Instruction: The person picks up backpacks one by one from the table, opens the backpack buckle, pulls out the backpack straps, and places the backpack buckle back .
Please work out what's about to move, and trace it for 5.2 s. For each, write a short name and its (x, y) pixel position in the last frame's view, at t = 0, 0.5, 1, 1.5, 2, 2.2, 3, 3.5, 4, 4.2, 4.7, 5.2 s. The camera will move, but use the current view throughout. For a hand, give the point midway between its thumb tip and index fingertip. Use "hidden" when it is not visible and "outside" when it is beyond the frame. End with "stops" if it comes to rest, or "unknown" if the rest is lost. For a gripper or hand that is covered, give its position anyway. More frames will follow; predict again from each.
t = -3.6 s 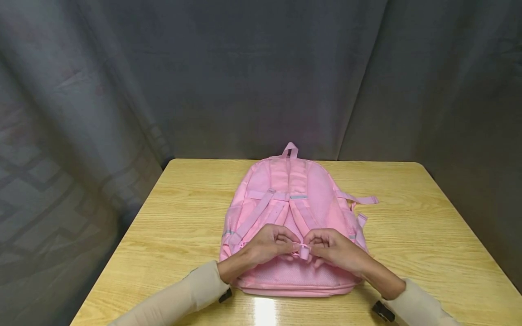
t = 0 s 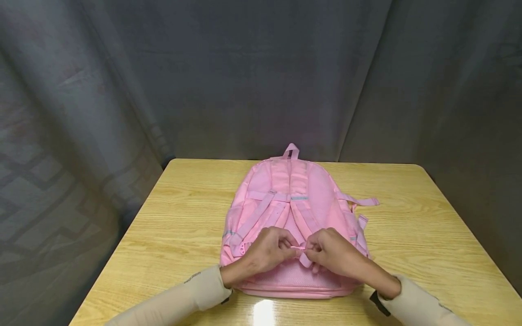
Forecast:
pink backpack strap: (305, 259) (303, 254) (301, 253) (300, 251) (302, 255) (302, 255) (300, 252) (299, 250) (300, 254) (301, 254) (302, 256) (299, 250)
left hand: (302, 256) (299, 250) (299, 247) (298, 246) (300, 251) (299, 251) (298, 246) (297, 245) (299, 247) (299, 248) (301, 251) (299, 246)
right hand: (312, 260) (311, 256) (312, 256) (310, 253) (308, 255) (310, 256) (311, 255) (308, 255) (305, 250) (305, 252) (313, 254) (310, 253)

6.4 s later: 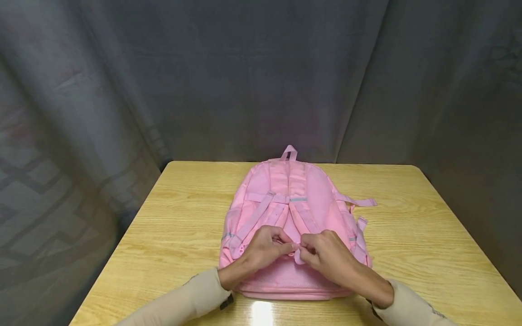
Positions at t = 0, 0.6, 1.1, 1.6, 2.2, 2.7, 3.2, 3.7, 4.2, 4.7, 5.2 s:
pink plastic buckle: (294, 248) (294, 248) (294, 248) (294, 246) (294, 249) (293, 248) (292, 249) (291, 248) (290, 245) (290, 246) (288, 239)
pink backpack strap: (299, 256) (298, 253) (299, 251) (302, 251) (302, 255) (301, 255) (304, 251) (307, 247) (307, 245) (306, 245) (304, 237)
left hand: (298, 250) (298, 249) (298, 248) (297, 246) (297, 249) (295, 249) (294, 248) (293, 248) (290, 243) (291, 245) (288, 240)
right hand: (311, 257) (309, 257) (310, 251) (312, 236) (305, 249) (303, 248) (306, 249) (312, 248) (316, 246) (317, 246) (317, 239)

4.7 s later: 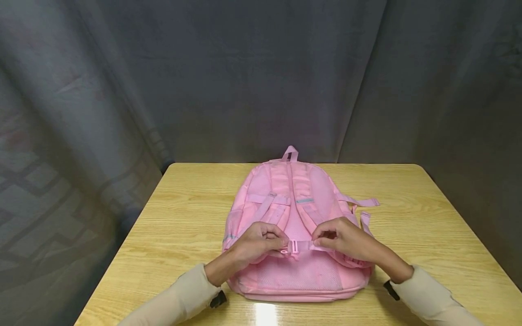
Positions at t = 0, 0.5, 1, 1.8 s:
pink backpack strap: (308, 246) (305, 238) stops
right hand: (318, 247) (318, 240) stops

